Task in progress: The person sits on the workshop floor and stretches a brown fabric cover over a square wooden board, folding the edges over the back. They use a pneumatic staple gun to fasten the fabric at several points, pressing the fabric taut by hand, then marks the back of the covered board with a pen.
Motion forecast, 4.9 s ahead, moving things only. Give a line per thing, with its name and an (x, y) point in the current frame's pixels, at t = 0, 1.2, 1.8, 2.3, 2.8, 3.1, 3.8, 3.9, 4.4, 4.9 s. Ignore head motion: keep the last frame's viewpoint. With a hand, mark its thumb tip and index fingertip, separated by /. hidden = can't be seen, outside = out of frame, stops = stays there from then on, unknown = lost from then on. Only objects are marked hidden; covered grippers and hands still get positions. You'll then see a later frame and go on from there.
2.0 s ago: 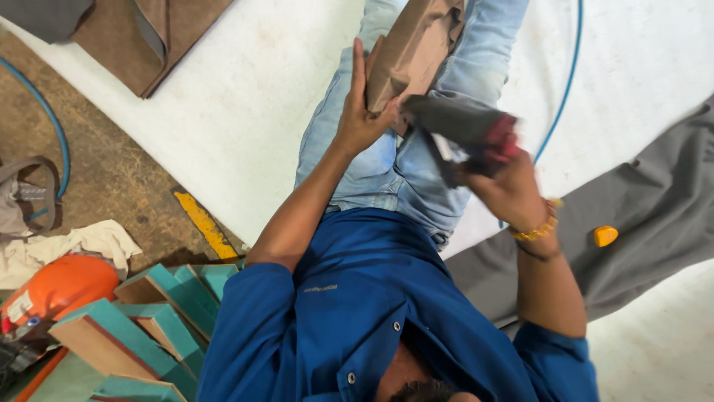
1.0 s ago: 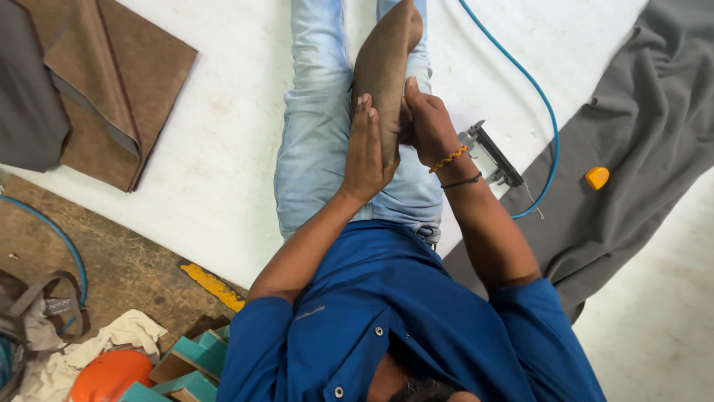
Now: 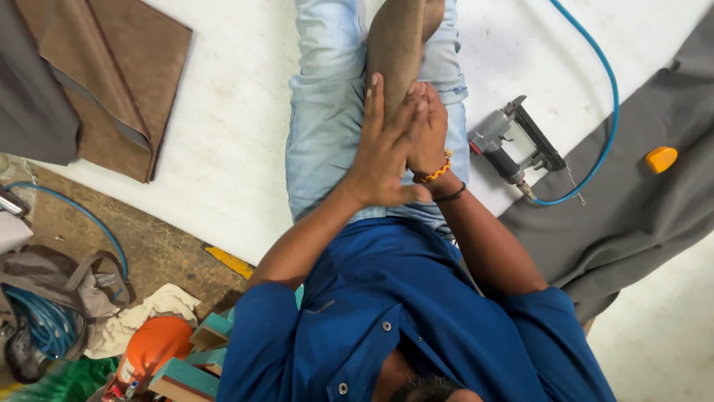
brown fabric-covered wooden board: (399, 61) (356, 69) (362, 75) (359, 65) (358, 61) (361, 69) (367, 61) (373, 60) (405, 57) (400, 61)
grey and red pneumatic staple gun: (513, 145) (513, 145) (525, 125) (401, 109) (382, 116) (375, 136) (536, 124) (518, 137) (519, 148) (519, 148)
left hand: (418, 187)/(404, 97) (338, 115)/(336, 64) (342, 113)/(339, 60) (341, 116)/(335, 59) (343, 114)/(334, 58) (340, 113)/(334, 56) (398, 148)/(330, 82) (403, 152)/(339, 85) (432, 169)/(392, 95) (398, 161)/(378, 91)
right hand: (420, 92)/(401, 93) (428, 97)/(423, 90) (517, 150)/(534, 137) (420, 135)/(417, 119) (408, 140)/(406, 120) (407, 159)/(403, 142) (511, 143)/(533, 126) (499, 151)/(516, 138) (445, 30)/(415, 57) (428, 42)/(408, 58)

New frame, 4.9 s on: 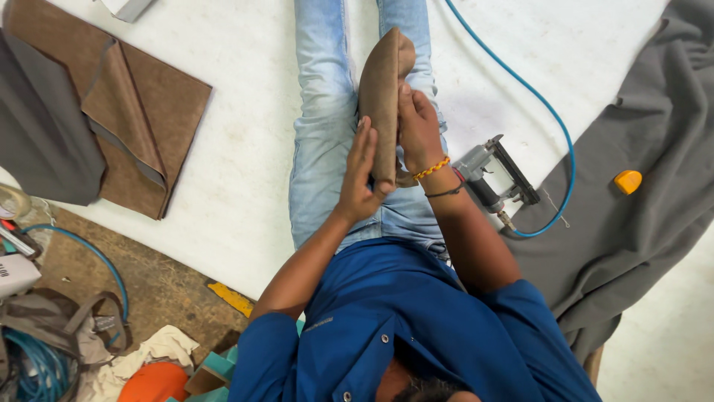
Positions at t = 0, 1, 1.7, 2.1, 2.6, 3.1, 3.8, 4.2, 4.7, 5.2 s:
brown fabric-covered wooden board: (385, 103) (355, 115) (352, 104) (359, 102) (352, 97) (353, 102) (349, 100) (351, 104) (352, 95) (356, 89)
grey and red pneumatic staple gun: (494, 176) (494, 176) (494, 176) (490, 170) (383, 93) (403, 67) (373, 104) (385, 106) (392, 109) (399, 112)
left hand: (388, 183)/(368, 127) (335, 124)/(325, 84) (340, 127)/(338, 79) (345, 125)/(346, 79) (339, 127)/(349, 78) (337, 128)/(348, 80) (344, 119)/(296, 82) (356, 156)/(316, 111) (362, 156)/(349, 114) (376, 157)/(369, 122)
right hand: (407, 89)/(392, 102) (359, 128)/(353, 143) (456, 147)/(462, 148) (476, 184)/(493, 173) (418, 119)/(420, 106) (427, 94)/(423, 83) (405, 123)/(401, 106) (414, 125)/(418, 110) (424, 133)/(428, 121) (433, 129)/(441, 113)

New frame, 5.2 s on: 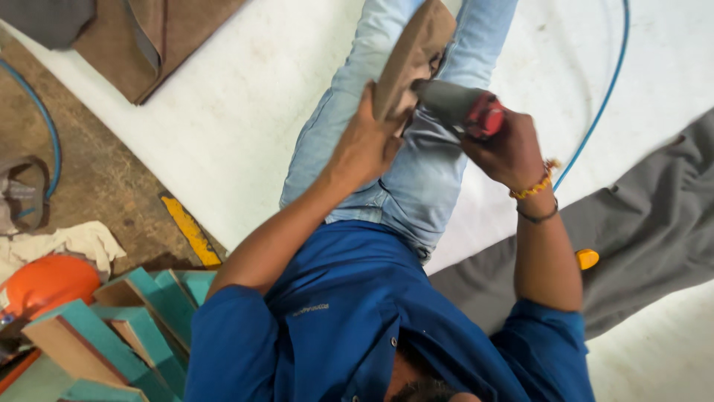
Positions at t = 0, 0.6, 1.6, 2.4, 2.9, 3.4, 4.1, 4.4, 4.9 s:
brown fabric-covered wooden board: (413, 65) (453, 109) (484, 116) (460, 121) (454, 108) (441, 104) (442, 103) (445, 104) (454, 103)
grey and red pneumatic staple gun: (457, 109) (506, 186) (522, 202) stops
left hand: (398, 143)/(410, 105) (441, 172)/(454, 123) (429, 103)/(417, 54) (419, 140)/(389, 76) (376, 110)/(375, 81) (389, 96)/(379, 71) (385, 97)/(374, 76) (390, 92)/(374, 70) (455, 99)/(422, 33)
right hand: (467, 142)/(482, 129) (483, 190)/(493, 178) (540, 132)/(573, 114) (525, 123)/(541, 110) (390, 101)/(425, 62) (511, 128)/(533, 115) (505, 120)/(526, 108) (519, 134)/(507, 128) (509, 133)/(516, 120)

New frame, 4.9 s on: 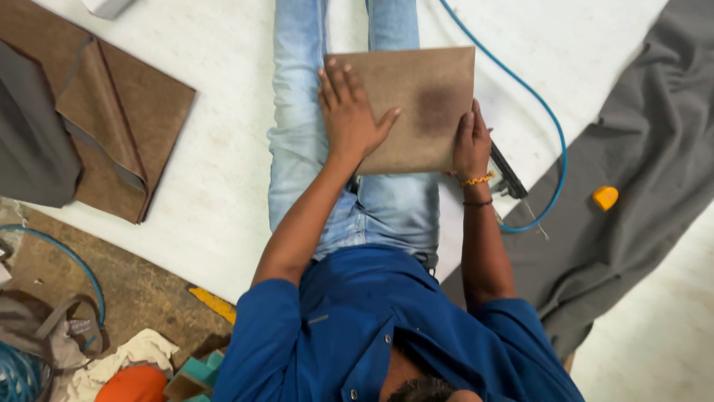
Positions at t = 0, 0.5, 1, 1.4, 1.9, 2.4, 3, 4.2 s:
brown fabric-covered wooden board: (404, 109) (393, 111) (404, 110) (419, 112) (414, 125) (404, 108) hidden hidden
left hand: (400, 108)/(347, 65) (501, 159)/(501, 122) (350, 131)/(327, 115) (344, 106)/(324, 87) (317, 66)/(324, 92) (337, 122)/(323, 101) (247, 145)/(238, 139) (199, 180)/(171, 177)
right hand: (467, 114)/(470, 98) (493, 123)/(459, 107) (471, 126)/(455, 127) (488, 145)/(474, 132) (481, 154)/(471, 131) (474, 116)/(459, 118) outside (354, 100)/(355, 94)

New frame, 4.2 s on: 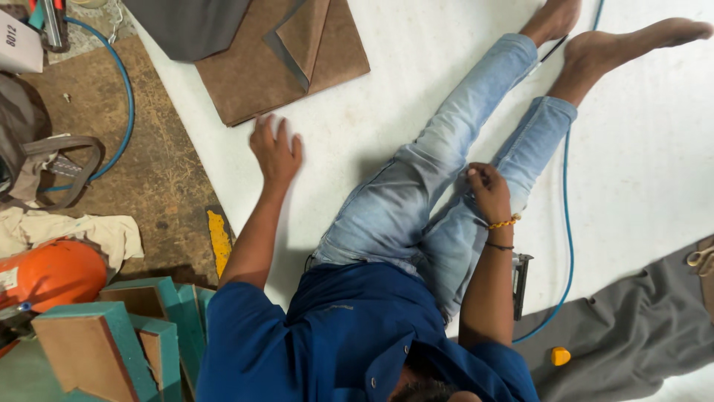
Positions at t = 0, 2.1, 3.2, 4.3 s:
left hand: (303, 131)/(287, 111) (265, 147)/(234, 125) (267, 131)/(232, 107) (274, 121)/(236, 95)
right hand: (470, 170)/(469, 165) outside (482, 31)/(496, 49) unknown

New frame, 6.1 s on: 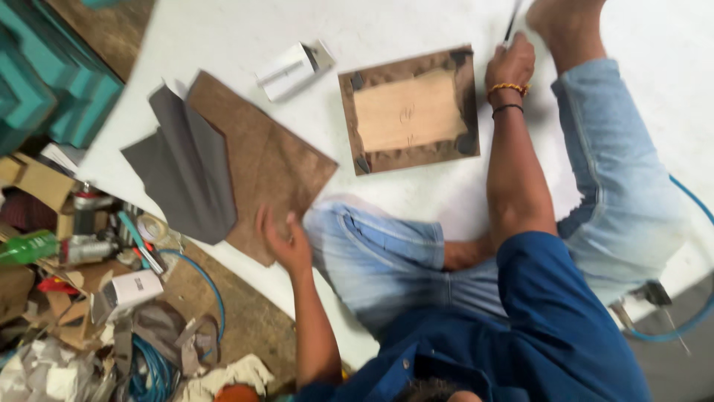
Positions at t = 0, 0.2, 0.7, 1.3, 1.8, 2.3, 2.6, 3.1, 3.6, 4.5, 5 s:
brown fabric-covered wooden board: (409, 111) (409, 111) (408, 111) (409, 112) (409, 113) (407, 111) (407, 111) (407, 111) (408, 115) outside outside
black pen with white cap: (512, 22) (459, 96) (489, 108) (436, 125) (441, 122) (435, 144) (421, 146) (411, 148) (299, 172) (309, 270) (309, 270)
left hand: (293, 215)/(273, 207) (373, 161)/(364, 137) (376, 161)/(381, 156) (382, 147)/(381, 150) (382, 147)/(381, 147) (388, 151)/(387, 142) (390, 156)/(390, 145) (383, 162)/(388, 153) (303, 194)/(297, 189) (304, 282)/(295, 282) (245, 202)/(227, 194)
right hand: (500, 35)/(511, 27) (445, 96)/(448, 86) (460, 109)/(457, 110) (422, 121)/(420, 118) (425, 114)/(423, 111) (422, 137)/(419, 136) (412, 137)/(411, 140) (393, 142)/(395, 151) (470, 103)/(465, 107) (409, 50)/(407, 47) (390, 132)/(390, 124)

